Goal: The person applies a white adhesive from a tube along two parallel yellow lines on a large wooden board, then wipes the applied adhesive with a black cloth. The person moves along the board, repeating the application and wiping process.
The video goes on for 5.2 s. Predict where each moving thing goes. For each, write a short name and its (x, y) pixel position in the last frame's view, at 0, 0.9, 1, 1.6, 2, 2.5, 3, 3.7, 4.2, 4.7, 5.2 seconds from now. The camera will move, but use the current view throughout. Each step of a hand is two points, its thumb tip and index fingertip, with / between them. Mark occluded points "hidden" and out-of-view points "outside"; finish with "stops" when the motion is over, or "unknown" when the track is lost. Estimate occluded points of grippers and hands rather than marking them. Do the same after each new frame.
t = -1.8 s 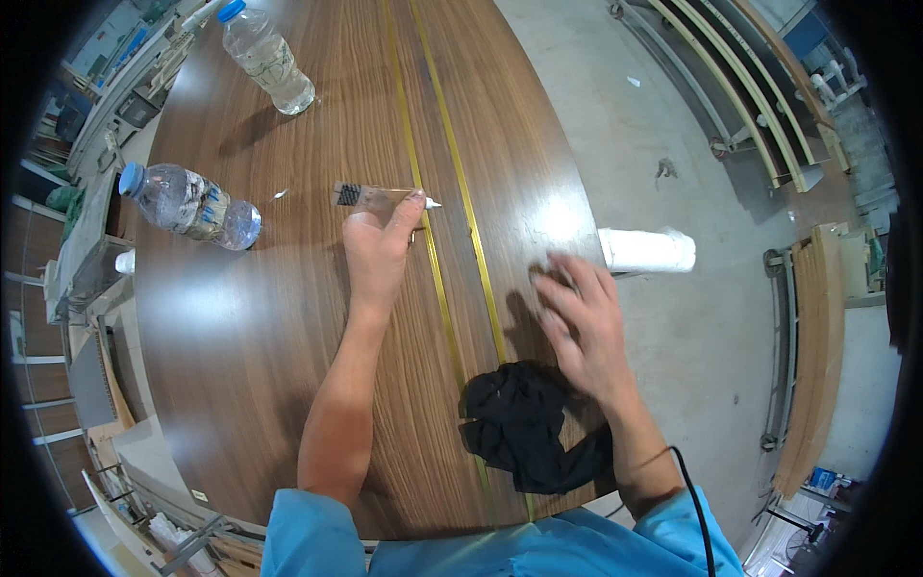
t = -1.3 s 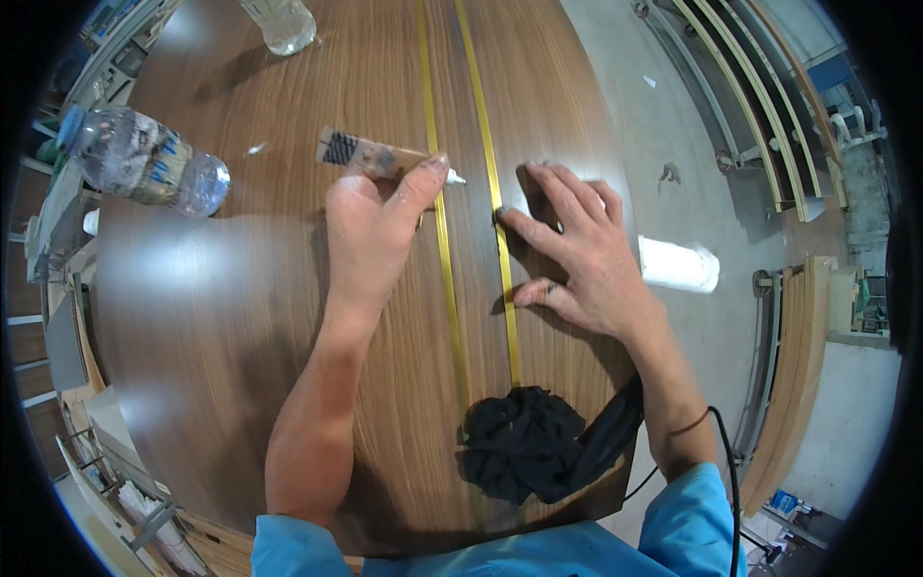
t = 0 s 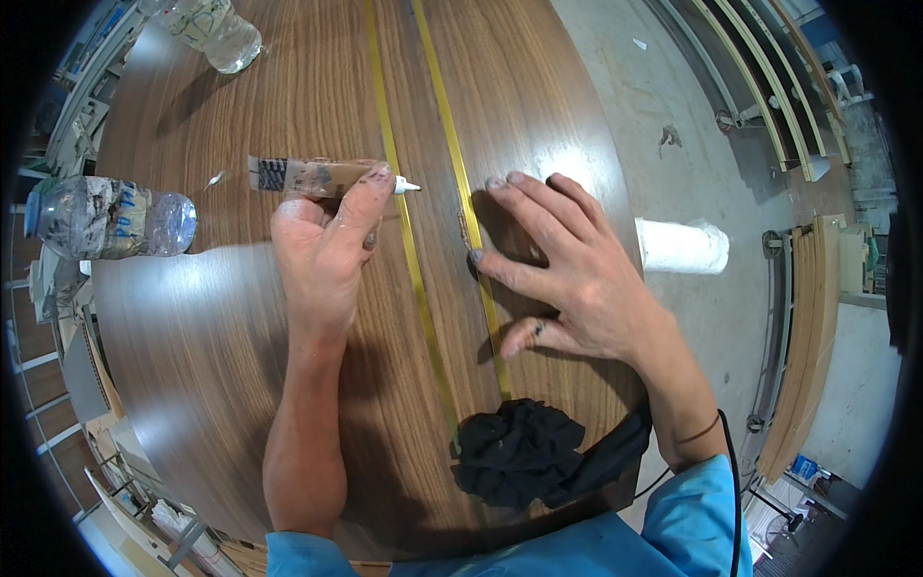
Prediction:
tube of adhesive with white nozzle: (326, 179) (326, 177) (326, 177) (329, 178) (326, 177) (317, 177) (315, 172) (318, 180) (312, 179) (299, 178) (336, 209)
black cloth: (529, 453) (529, 453) (529, 453) (529, 453) (529, 453) (507, 460) (470, 168) (531, 411) (467, 250) (484, 403) (527, 490)
left hand: (378, 172)/(385, 177) (374, 169)/(375, 171) (374, 171)/(375, 172) (379, 174)/(380, 176) (375, 172)/(373, 174) (363, 167)/(368, 174) (357, 164)/(366, 170) (359, 174)/(364, 175) (345, 168)/(357, 167) (327, 170)/(343, 167) (385, 198)/(368, 179)
right hand: (495, 356)/(488, 254) (498, 352)/(478, 256) (498, 360)/(483, 251) (493, 365)/(481, 261) (455, 248)/(454, 149) (509, 478)/(491, 434) (444, 139)/(446, 91) (517, 452)/(496, 432) (464, 257)/(444, 209) (486, 419)/(455, 404) (508, 538)/(487, 525)

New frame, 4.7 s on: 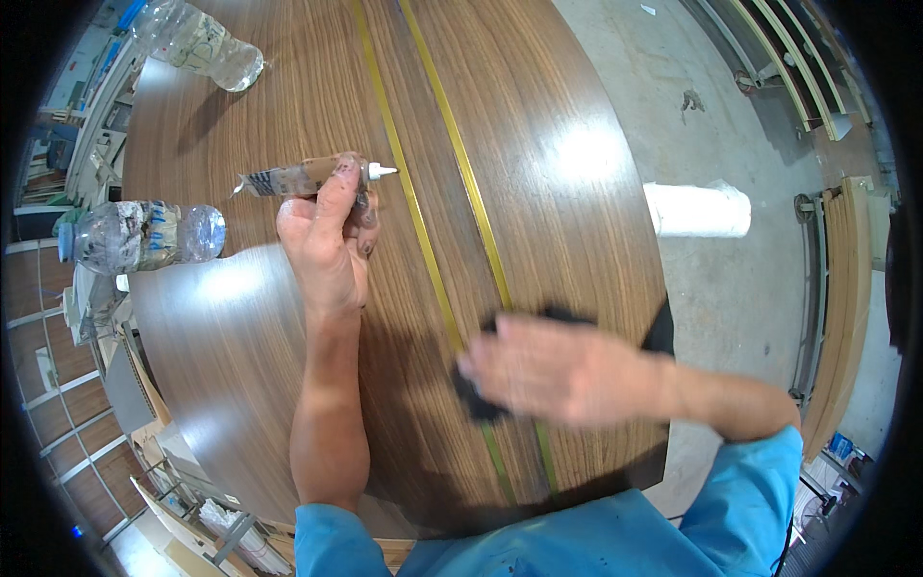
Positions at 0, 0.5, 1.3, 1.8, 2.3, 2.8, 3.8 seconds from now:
tube of adhesive with white nozzle: (313, 177) (350, 201) (419, 331) (425, 329) (431, 311) (428, 291) (416, 254)
black cloth: (512, 378) (560, 467) (603, 471) stops
left hand: (337, 167)/(353, 163) (393, 186)/(377, 171) (464, 336)/(456, 313) (472, 338)/(463, 318) (485, 324)/(479, 310) (484, 299)/(475, 293) (475, 257)/(461, 261)
right hand: (511, 393)/(479, 378) (537, 514)/(516, 500) (621, 466)/(631, 441) (616, 465)/(621, 443) stops

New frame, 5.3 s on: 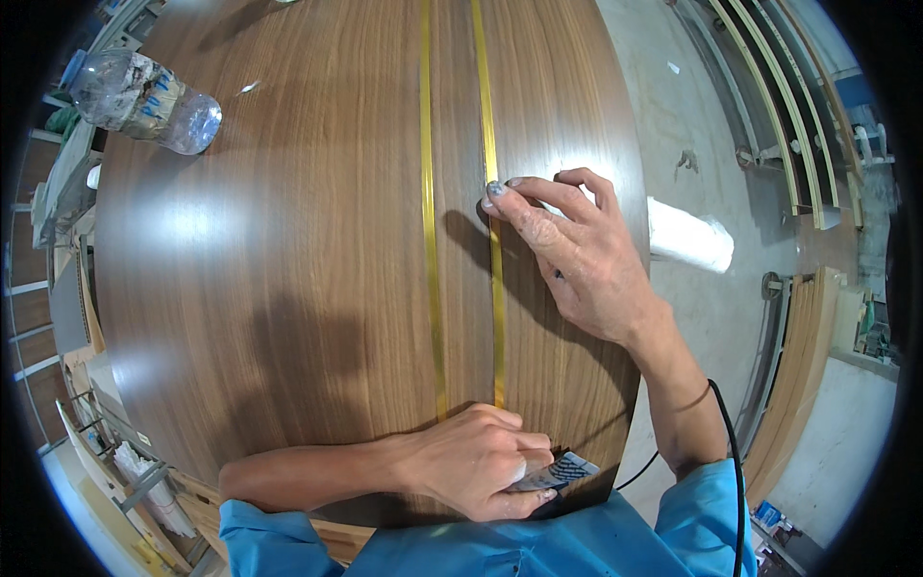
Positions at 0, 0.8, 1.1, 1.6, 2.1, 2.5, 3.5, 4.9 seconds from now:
tube of adhesive with white nozzle: (548, 475) (541, 488) (533, 492) (171, 283) (235, 226) (238, 224) (239, 223) (216, 221)
black cloth: (560, 459) (554, 465) (550, 471) (369, 426) (334, 407) (332, 406) (331, 402) (478, 325)
left hand: (546, 502)/(503, 476) (528, 509)/(510, 482) (523, 512)/(506, 484) (154, 347)/(213, 351) (230, 219)/(245, 261) (238, 217)/(252, 262) (236, 214)/(249, 258) (207, 200)/(240, 243)
right hand: (549, 241)/(492, 186) (521, 327)/(481, 286) (524, 364)/(487, 326) (535, 343)/(501, 294) (529, 363)/(491, 321) (557, 267)/(501, 205) (554, 379)/(498, 332) (472, 257)/(468, 238)

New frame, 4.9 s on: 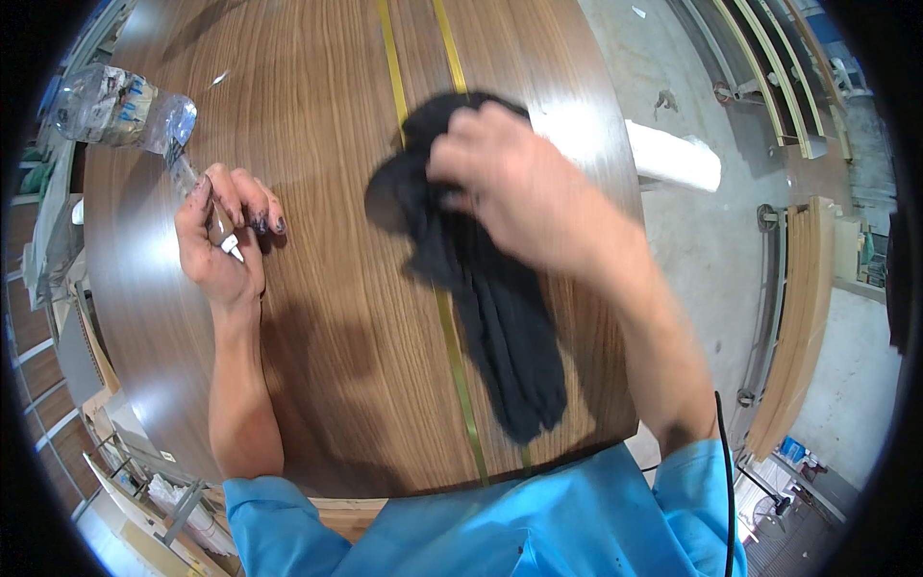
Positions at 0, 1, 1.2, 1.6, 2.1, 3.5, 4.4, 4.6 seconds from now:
tube of adhesive with white nozzle: (203, 202) (207, 205) (204, 204) (202, 209) (209, 209) (284, 223) (293, 234) (285, 230)
black cloth: (476, 260) (500, 336) (517, 243) (481, 332) (482, 265) (504, 331) (508, 434) (517, 430)
left hand: (192, 182)/(229, 220) (197, 185)/(232, 226) (195, 183)/(225, 222) (192, 186)/(225, 224) (199, 191)/(232, 229) (309, 197)/(316, 205) (335, 208)/(326, 195) (327, 209)/(317, 191)
right hand: (459, 194)/(452, 174) (499, 378)/(494, 329) (475, 167)/(465, 111) (496, 356)/(479, 317) (483, 282)/(447, 231) (493, 360)/(471, 301) (541, 447)/(523, 435) (545, 444)/(536, 423)

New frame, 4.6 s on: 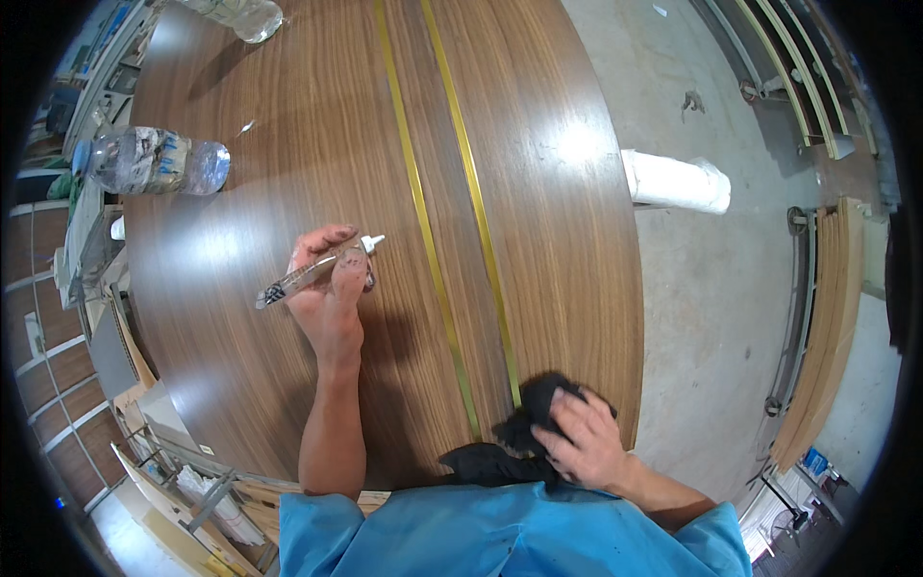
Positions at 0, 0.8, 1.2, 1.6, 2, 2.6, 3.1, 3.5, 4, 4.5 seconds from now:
tube of adhesive with white nozzle: (317, 270) (371, 306) (439, 352) (444, 360) (440, 342) (434, 304) (433, 286) (438, 256) (427, 416) (379, 447)
black cloth: (522, 437) (523, 471) (571, 445) (568, 445) (568, 445) (568, 446) (568, 445) (569, 443) (513, 444) (463, 464)
left hand: (352, 252)/(342, 234) (417, 297)/(400, 269) (471, 339)/(470, 320) (470, 348)/(480, 335) (481, 338)/(474, 331) (484, 305)/(469, 302) (484, 287)/(467, 289) (482, 260)/(466, 269) (460, 405)/(449, 381) (395, 444)/(375, 414)
right hand: (547, 451)/(539, 432) (547, 482)/(533, 466) (567, 452)/(577, 432) (565, 452)/(577, 431) (568, 452)/(582, 431) (568, 452)/(583, 430) (566, 453)/(581, 430) (560, 451)/(578, 429) (557, 381)/(543, 342) (539, 291)/(490, 254)

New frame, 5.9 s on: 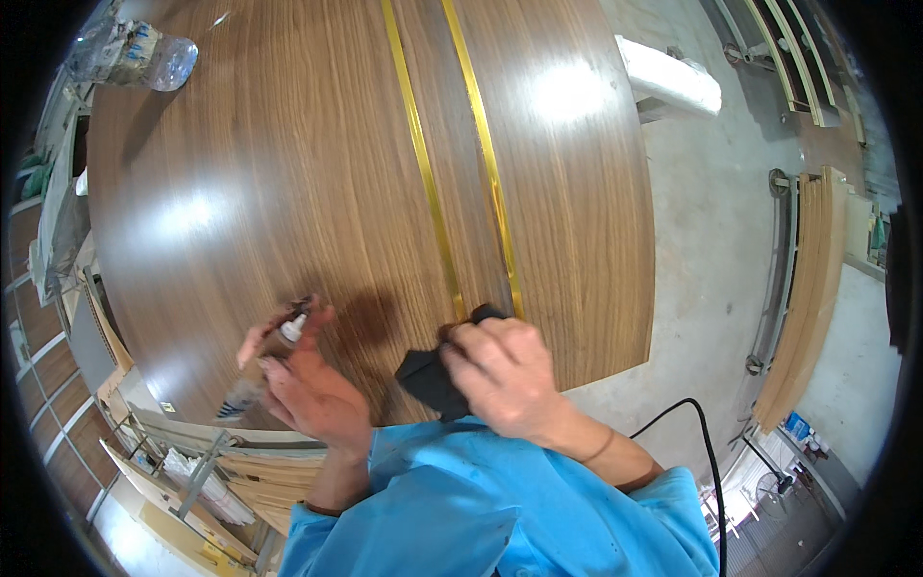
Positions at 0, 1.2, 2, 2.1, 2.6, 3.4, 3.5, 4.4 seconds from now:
tube of adhesive with white nozzle: (264, 365) (295, 349) (299, 356) (305, 342) (310, 334) (296, 285) (302, 279) (264, 287)
black cloth: (444, 372) (499, 297) (513, 384) (502, 340) (503, 105) (503, 353) (513, 314) (512, 348)
left hand: (274, 365)/(266, 319) (308, 336)/(303, 311) (317, 340)/(303, 318) (330, 330)/(322, 301) (327, 317)/(316, 292) (314, 260)/(311, 234) (322, 260)/(320, 234) (286, 258)/(275, 240)
right hand: (452, 386)/(441, 339) (466, 230)/(450, 162) (528, 408)/(507, 388) (526, 363)/(499, 336) outside (533, 377)/(479, 354) (525, 307)/(472, 280) (544, 349)/(507, 349)

